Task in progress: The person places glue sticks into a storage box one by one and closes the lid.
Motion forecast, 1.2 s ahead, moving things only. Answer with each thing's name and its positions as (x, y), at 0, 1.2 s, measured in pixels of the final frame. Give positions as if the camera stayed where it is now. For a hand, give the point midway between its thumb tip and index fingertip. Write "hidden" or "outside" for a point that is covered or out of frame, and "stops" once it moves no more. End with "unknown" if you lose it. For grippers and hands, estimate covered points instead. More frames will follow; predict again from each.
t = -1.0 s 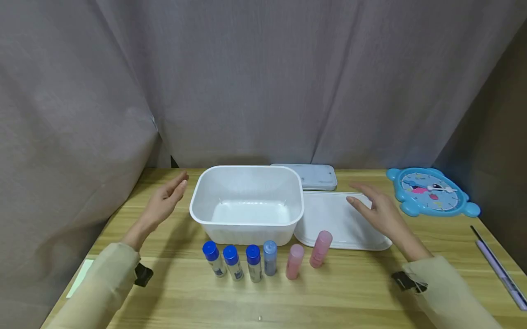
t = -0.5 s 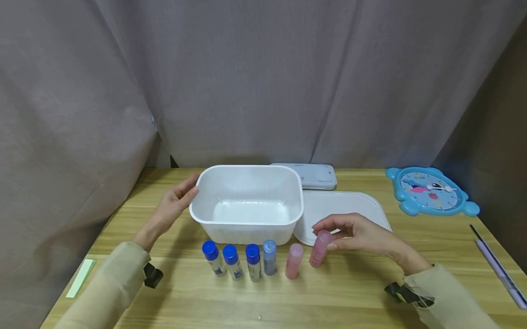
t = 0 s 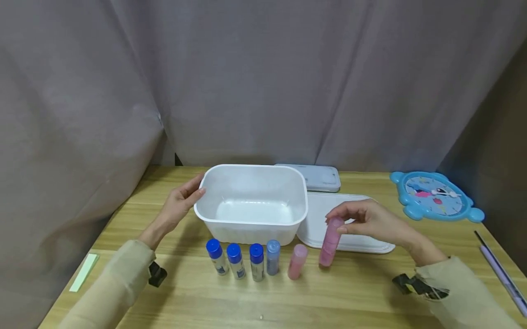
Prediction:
pink glue stick: (330, 242) (230, 189)
right hand: (341, 222) (234, 176)

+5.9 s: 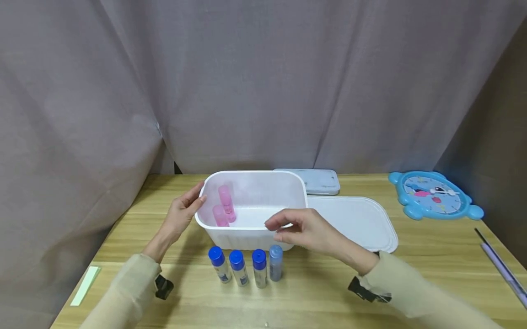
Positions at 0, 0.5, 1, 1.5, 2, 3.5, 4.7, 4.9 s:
light blue glue stick: (276, 262) (276, 263) (277, 263) (291, 224) (254, 192) (249, 200) stops
clear glue stick with blue cap: (259, 268) (259, 268) (259, 268) (259, 268) (259, 268) (259, 268) (269, 256) (269, 233)
right hand: (277, 230) (283, 253) (284, 252) (305, 198) (265, 175) (263, 219) (275, 237) (280, 211)

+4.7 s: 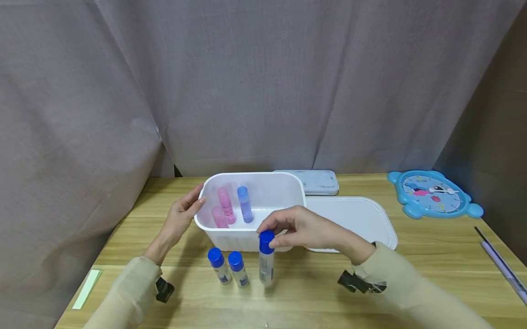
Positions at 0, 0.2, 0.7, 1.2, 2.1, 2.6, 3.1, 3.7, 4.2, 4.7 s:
clear glue stick with blue cap: (267, 257) (267, 234) (263, 194) (246, 216) stops
clear glue stick with blue cap: (239, 270) (239, 270) (239, 270) (239, 270) (239, 270) (240, 269) (247, 272) (270, 190) (272, 202) (271, 206)
right hand: (273, 238) (277, 212) (278, 176) (251, 207) (250, 209) (243, 259) (251, 257) (289, 169) (279, 183) (275, 193)

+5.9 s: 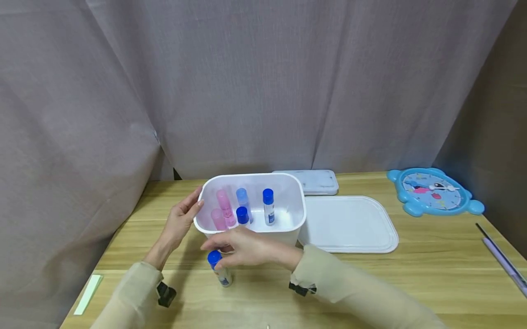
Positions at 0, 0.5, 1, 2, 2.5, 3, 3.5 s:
clear glue stick with blue cap: (220, 269) (224, 275) (245, 206) (267, 220) stops
right hand: (219, 259) (225, 263) (259, 180) (273, 218) (277, 205) (389, 202) (398, 219)

